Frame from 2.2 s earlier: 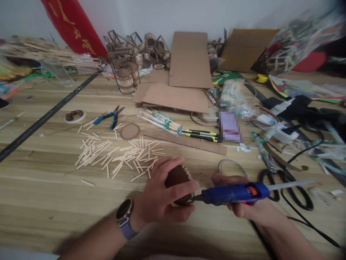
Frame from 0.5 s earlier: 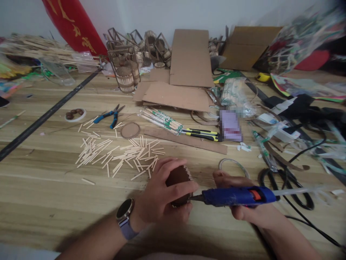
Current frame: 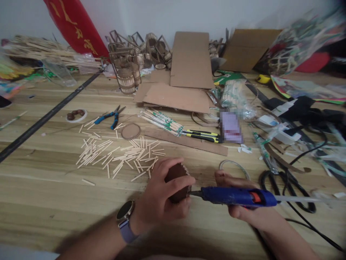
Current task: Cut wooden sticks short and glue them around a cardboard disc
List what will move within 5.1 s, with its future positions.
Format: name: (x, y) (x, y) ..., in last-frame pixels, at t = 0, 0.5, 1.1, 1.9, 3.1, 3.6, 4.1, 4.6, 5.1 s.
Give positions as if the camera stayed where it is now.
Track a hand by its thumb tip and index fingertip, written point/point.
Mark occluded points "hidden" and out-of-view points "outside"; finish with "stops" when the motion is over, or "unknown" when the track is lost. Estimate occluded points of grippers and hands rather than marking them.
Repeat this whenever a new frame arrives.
blue hot glue gun: (241, 196) (236, 191) (243, 201) (237, 210) (241, 204) (244, 192) (239, 181) (246, 174) (245, 172)
cardboard disc with corrugated rim and QR code: (178, 182) (178, 181) (175, 179) (175, 177) (176, 177) (176, 179) (177, 178) (175, 177) (174, 172)
left hand: (184, 195)/(194, 182) (185, 196)/(195, 183) (183, 186)/(189, 173) (184, 184)/(189, 171) (184, 186)/(189, 175) (182, 187)/(187, 176) (172, 167)/(173, 163) (182, 186)/(191, 178) (175, 191)/(180, 153)
right hand: (233, 218)/(228, 208) (231, 211)/(221, 204) (233, 220)/(223, 201) (217, 217)/(218, 204) (222, 213)/(230, 208) (233, 204)/(225, 202) (233, 188)/(220, 194) (240, 178)/(226, 185) (241, 174)/(228, 182)

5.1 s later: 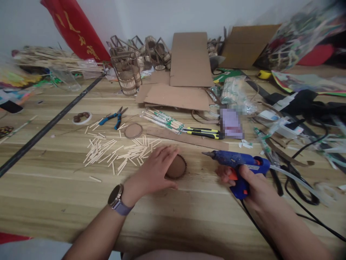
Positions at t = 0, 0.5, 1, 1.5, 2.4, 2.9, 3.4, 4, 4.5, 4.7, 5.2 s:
blue hot glue gun: (243, 165) (234, 163) (226, 160) (235, 155) (230, 160) (227, 161) (230, 158) (232, 158) (229, 158) stops
cardboard disc with corrugated rim and QR code: (175, 167) (177, 166) (181, 164) (180, 160) stops
left hand: (177, 186)/(180, 149) (178, 177)/(182, 153) (182, 178)/(182, 155) (178, 179)/(176, 163) (179, 183)/(178, 154) (183, 187)/(178, 151) (184, 184)/(175, 148) (182, 184)/(175, 148) (183, 178)/(181, 150) (185, 174)/(184, 150) (185, 170)/(179, 149)
right hand: (239, 166)/(228, 175) (228, 164)/(221, 173) (220, 159)/(217, 171) (226, 152)/(221, 165) (219, 158)/(217, 171) (218, 159)/(215, 171) (221, 157)/(217, 168) stops

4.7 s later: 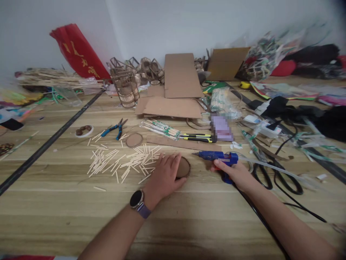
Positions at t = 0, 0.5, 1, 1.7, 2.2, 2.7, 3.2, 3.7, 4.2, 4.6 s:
blue hot glue gun: (221, 158) (222, 157) (222, 157) (217, 161) (210, 167) (206, 176) stops
left hand: (185, 177)/(182, 155) (184, 173)/(178, 154) (159, 153)/(160, 159) (170, 170)/(172, 171) (170, 168)/(170, 170) (175, 165)/(177, 167) (175, 167)/(177, 167) (175, 167)/(177, 168) (173, 167)/(176, 167) (165, 161)/(165, 155)
right hand: (212, 160)/(213, 170) (214, 160)/(214, 169) (214, 159)/(213, 169) (212, 164)/(205, 168) (203, 173)/(206, 178) (202, 181)/(200, 177) (201, 180)/(200, 177) (201, 180)/(198, 177) (202, 180)/(201, 176) (203, 181)/(203, 180)

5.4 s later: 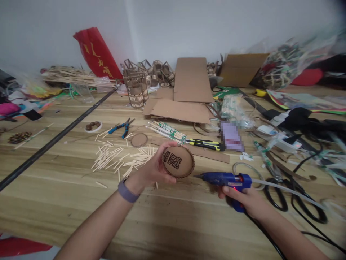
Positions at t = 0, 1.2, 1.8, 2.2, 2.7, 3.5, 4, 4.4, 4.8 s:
blue hot glue gun: (229, 181) (224, 170) (217, 170) stops
cardboard disc with corrugated rim and QR code: (178, 161) (181, 171) (189, 186) (190, 192) (191, 194) (190, 185) (192, 181) (188, 177) (187, 176)
left hand: (177, 184)/(174, 146) (179, 164)/(175, 171) (186, 180)/(185, 181) (187, 178)/(186, 187) (189, 182)/(186, 192) (185, 177)/(188, 173) (186, 176)/(188, 174) (179, 174)/(181, 179) (186, 182)/(184, 174)
right hand: (219, 186)/(222, 197) (217, 173)/(214, 174) (194, 176)/(186, 169) (191, 179)/(185, 178) (193, 181)/(189, 182) (195, 174)/(189, 164) (199, 170)/(193, 160) (197, 173)/(193, 160) (193, 178)/(192, 159)

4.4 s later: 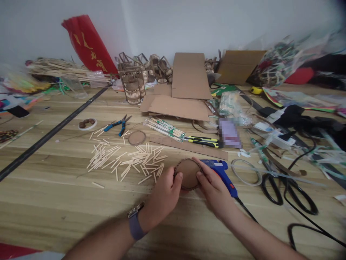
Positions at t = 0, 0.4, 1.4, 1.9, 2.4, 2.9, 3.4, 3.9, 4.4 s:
blue hot glue gun: (219, 168) (219, 168) (219, 168) (219, 168) (219, 168) (219, 168) (219, 168) (217, 169) (262, 155)
cardboard disc with corrugated rim and QR code: (188, 175) (187, 173) (189, 176) (192, 179) (186, 180) (188, 169) (180, 166) (181, 167) (191, 180)
left hand: (179, 172)/(180, 177) (186, 180)/(183, 172) (186, 174)/(186, 177) (188, 179)/(187, 186) (181, 173)/(180, 168) (188, 174)/(175, 152) (171, 156)/(187, 161) (171, 157)/(191, 164) (188, 192)/(193, 173)
right hand: (196, 171)/(192, 158) (192, 176)/(192, 156) (197, 169)/(191, 160) (198, 167)/(191, 160) (196, 175)/(190, 160) (201, 165)/(198, 160) (207, 166)/(204, 170) (218, 179)/(223, 178) (249, 167)/(244, 159)

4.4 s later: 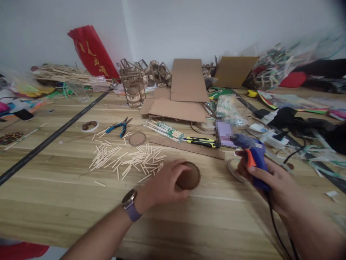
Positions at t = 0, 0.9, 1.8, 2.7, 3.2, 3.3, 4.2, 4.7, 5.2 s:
blue hot glue gun: (252, 152) (230, 160) (197, 165) (231, 157) (226, 163) (222, 166) (211, 178) stops
cardboard disc with corrugated rim and QR code: (188, 176) (187, 170) (182, 159) (185, 161) (181, 163) stops
left hand: (186, 189)/(191, 171) (181, 175)/(185, 172) (154, 167)/(155, 172) (200, 167)/(188, 158) (178, 176)/(185, 157) (180, 179)/(183, 155) (184, 177)/(182, 153) (182, 177)/(182, 154) (182, 176)/(183, 159)
right hand: (242, 164)/(238, 157) (218, 165)/(216, 168) (191, 172)/(189, 172) (220, 160)/(219, 165) (215, 167)/(215, 173) (212, 171)/(214, 176) (205, 183)/(203, 181) (203, 182)/(201, 178) (203, 182)/(200, 178)

